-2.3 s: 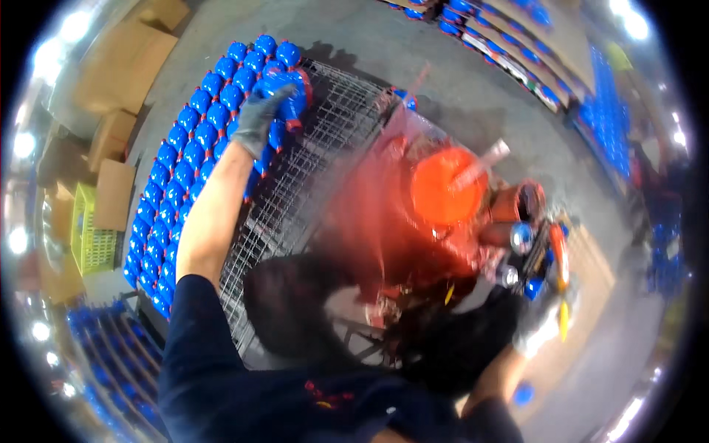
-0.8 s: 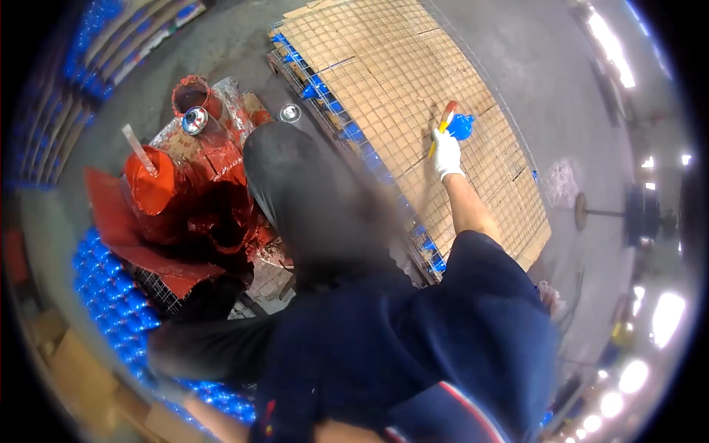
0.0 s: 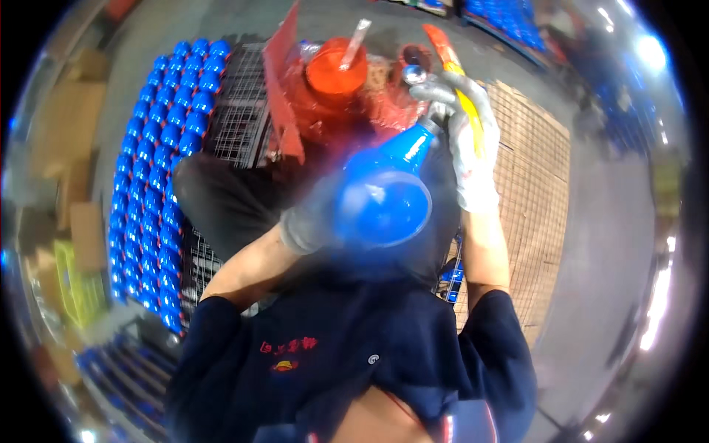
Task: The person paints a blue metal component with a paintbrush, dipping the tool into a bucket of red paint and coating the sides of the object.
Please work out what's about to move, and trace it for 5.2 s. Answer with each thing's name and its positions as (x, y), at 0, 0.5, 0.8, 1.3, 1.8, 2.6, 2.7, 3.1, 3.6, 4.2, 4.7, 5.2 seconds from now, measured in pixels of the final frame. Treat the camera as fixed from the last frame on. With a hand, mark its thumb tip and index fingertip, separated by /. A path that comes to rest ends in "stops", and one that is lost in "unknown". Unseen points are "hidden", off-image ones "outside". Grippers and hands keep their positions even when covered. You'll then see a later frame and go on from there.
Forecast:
yellow-handled paintbrush: (460, 89) (423, 118) (392, 134) (414, 134) (395, 128) (372, 119) (370, 121) (401, 122) (398, 118) (368, 96) (411, 68) (408, 93)
blue metal housing: (382, 190) (330, 188) (347, 199) (331, 186) (292, 166) (343, 187) (339, 187) (321, 170) (270, 139) (235, 72) (300, 94) (353, 150)
left hand: (360, 203)/(377, 166) (332, 206)/(320, 161) (340, 215)/(346, 172) (339, 224)/(325, 158) (287, 162)/(338, 156) (339, 212)/(339, 157) (341, 213)/(336, 157) (314, 177)/(325, 153) (260, 144)/(305, 133) (200, 80)/(243, 53) (315, 125)/(283, 82) (343, 170)/(341, 132)
right hand: (461, 114)/(451, 82) (410, 122)/(408, 105) (383, 112)/(400, 124) (398, 142)/(394, 136) (394, 148)/(397, 133) (355, 97)/(376, 112) (356, 97)/(377, 116) (383, 126)/(382, 120) (398, 126)/(399, 115) (369, 102)/(362, 95) (398, 75)/(402, 59) (403, 69)/(408, 74)

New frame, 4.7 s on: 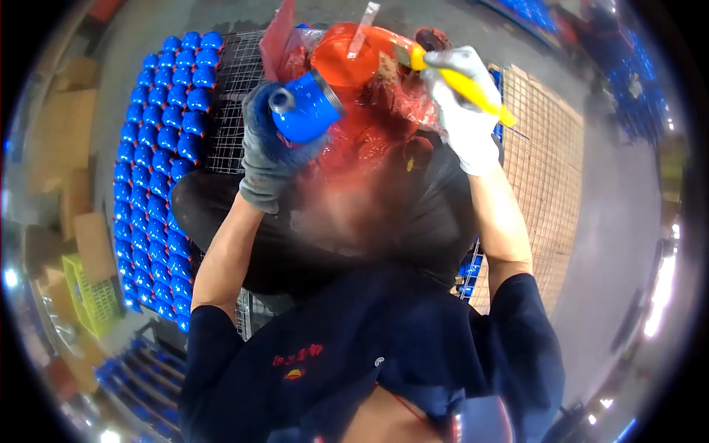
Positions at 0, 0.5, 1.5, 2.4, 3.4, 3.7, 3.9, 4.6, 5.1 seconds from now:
yellow-handled paintbrush: (438, 69) (440, 107) (415, 170) (452, 95) (417, 118) (386, 88) (420, 49) (466, 19) (500, 31)
blue metal housing: (304, 107) (363, 166) (304, 132) (353, 177) (302, 162) (256, 130) (182, 142) (219, 320) (217, 324)
left hand: (323, 133)/(281, 88) (359, 186)/(357, 150) (256, 129)/(307, 108) (364, 205)/(347, 143) (293, 146)/(346, 136) (254, 123)/(290, 101) (164, 153)/(206, 103) (221, 319)/(208, 329) (211, 322)/(207, 329)
right hand: (421, 76)/(426, 58) (436, 80)/(439, 82) (409, 193)/(412, 181) (451, 90)/(447, 80) (413, 132)/(415, 118) (386, 95)/(383, 83) (417, 63)/(415, 51) (445, 16)/(449, 6) (472, 19)/(473, 4)

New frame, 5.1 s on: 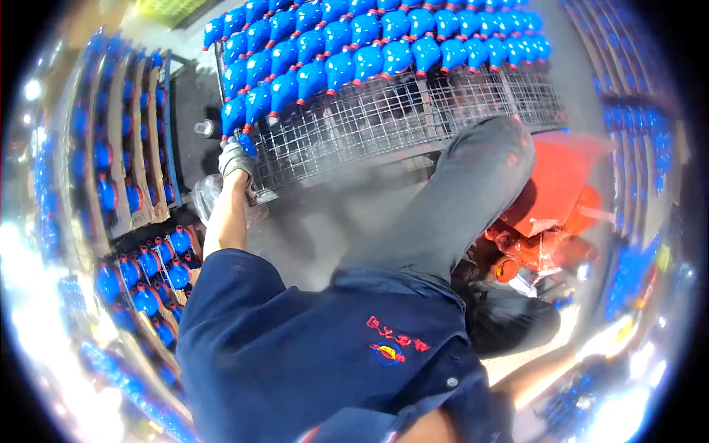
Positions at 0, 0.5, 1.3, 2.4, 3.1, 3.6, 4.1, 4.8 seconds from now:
yellow-handled paintbrush: (623, 329) (531, 370) (478, 390) (504, 404) (569, 300) (577, 327) (572, 329) (562, 306)
blue metal housing: (244, 145) hidden hidden hidden (398, 264) stops
blue metal housing: hidden hidden (435, 350) (502, 369) (534, 284) (503, 285) (505, 279) (528, 251)
cardboard sheet with wire mesh: (547, 386) (547, 386) (457, 414) (497, 431) hidden hidden hidden hidden
left hand: (251, 143)/(237, 140) (311, 124)/(303, 102) (583, 126)/(611, 103) (582, 264)/(596, 254) (562, 294)/(549, 285) (507, 297)/(544, 300) (500, 311)/(545, 287) (546, 267)/(557, 303)
right hand: (627, 316)/(631, 310) (528, 362)/(534, 357) (472, 383)/(478, 383) (496, 387)/(499, 396) (574, 316)/(578, 294) (594, 325)/(585, 322) (575, 326)/(571, 320) (550, 311)/(561, 311)

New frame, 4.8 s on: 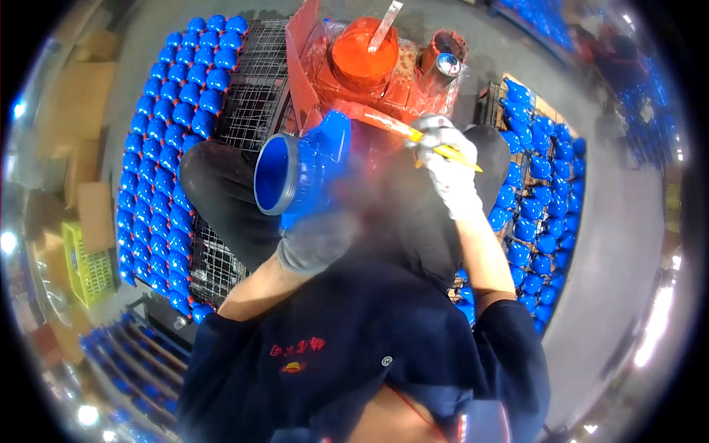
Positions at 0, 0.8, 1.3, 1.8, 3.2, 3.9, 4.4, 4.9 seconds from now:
yellow-handled paintbrush: (415, 136) (389, 103) (417, 116) (411, 124) (466, 59) (460, 116) (418, 162) (430, 130)
blue metal housing: (305, 172) (346, 184) (344, 177) (303, 160) (334, 111) (352, 144) (324, 121) (287, 120)
left hand: (309, 165)/(361, 163) (349, 212)/(343, 151) (355, 207)/(339, 151) (278, 137)/(341, 134) (348, 136)/(316, 82) (359, 172)/(346, 118) (325, 135)/(317, 94) (309, 145)/(326, 117)
right hand: (413, 157)/(419, 142) (375, 67)/(396, 88) (406, 118)/(407, 111) (411, 141)/(414, 129) (447, 57)/(450, 43) (439, 113)/(434, 107) (402, 174)/(405, 158) (432, 162)/(430, 139)

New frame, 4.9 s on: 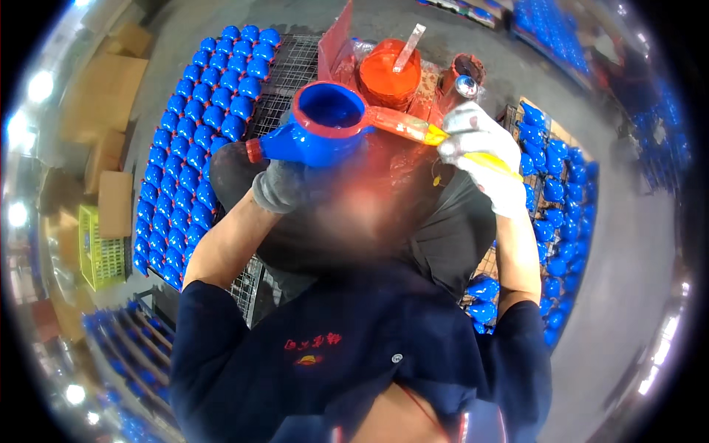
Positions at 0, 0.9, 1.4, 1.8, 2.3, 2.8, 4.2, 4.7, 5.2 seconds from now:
yellow-handled paintbrush: (445, 141) (434, 131) (451, 125) (412, 106) (455, 64) (533, 53) (532, 242) (526, 220) (457, 120)
blue metal housing: (319, 127) (376, 185) (353, 168) (326, 118) (197, 136) (231, 281) hidden hidden (215, 279)
blue metal housing: hidden hidden hidden hidden hidden hidden (518, 242) (455, 167) (326, 142)
left hand: (338, 151)/(355, 127) (381, 211)/(391, 154) (334, 135)/(363, 132) (325, 107)/(367, 101) (164, 162)/(200, 121) (237, 277)/(214, 280) (266, 110)/(250, 90) (415, 160)/(486, 172) (329, 163)/(321, 128)
right hand: (446, 169)/(445, 148) (428, 109)/(445, 136) (445, 129)/(439, 118) (415, 118)/(413, 110) (458, 76)/(456, 68) (524, 60)/(529, 49) (516, 245)/(515, 241) (456, 222)/(486, 219) (466, 124)/(464, 110)

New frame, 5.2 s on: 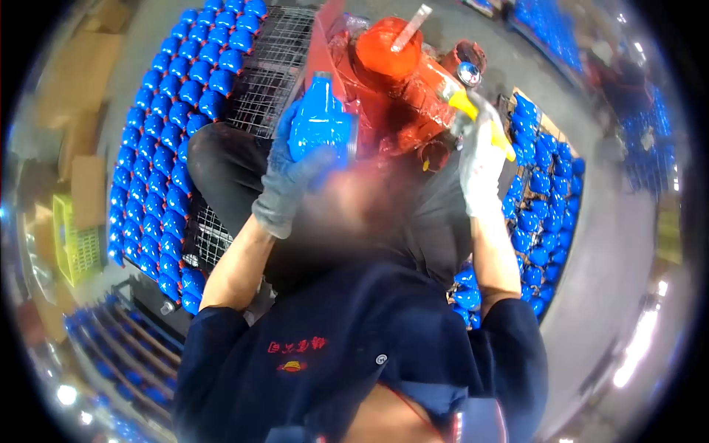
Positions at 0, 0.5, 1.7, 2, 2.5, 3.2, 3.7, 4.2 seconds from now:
yellow-handled paintbrush: (465, 109) (444, 132) (425, 115) (472, 94) (425, 113) (442, 127) (447, 82) (422, 84)
blue metal housing: (322, 124) (376, 194) (318, 147) (348, 142) (367, 174) (344, 152) (307, 78) (289, 49)
left hand: (329, 149)/(315, 106) (357, 207)/(377, 163) (322, 143)/(388, 143) (339, 160)/(344, 123) (371, 201)/(366, 145) (303, 130)/(360, 133) (253, 87)/(324, 76) (249, 50)/(302, 34)
right hand: (475, 115)/(473, 99) (441, 101)/(448, 117) (424, 130)/(428, 120) (464, 95)/(463, 81) (417, 91)/(429, 111) (440, 143)/(443, 130) (446, 93)/(444, 79) (420, 88)/(415, 81)

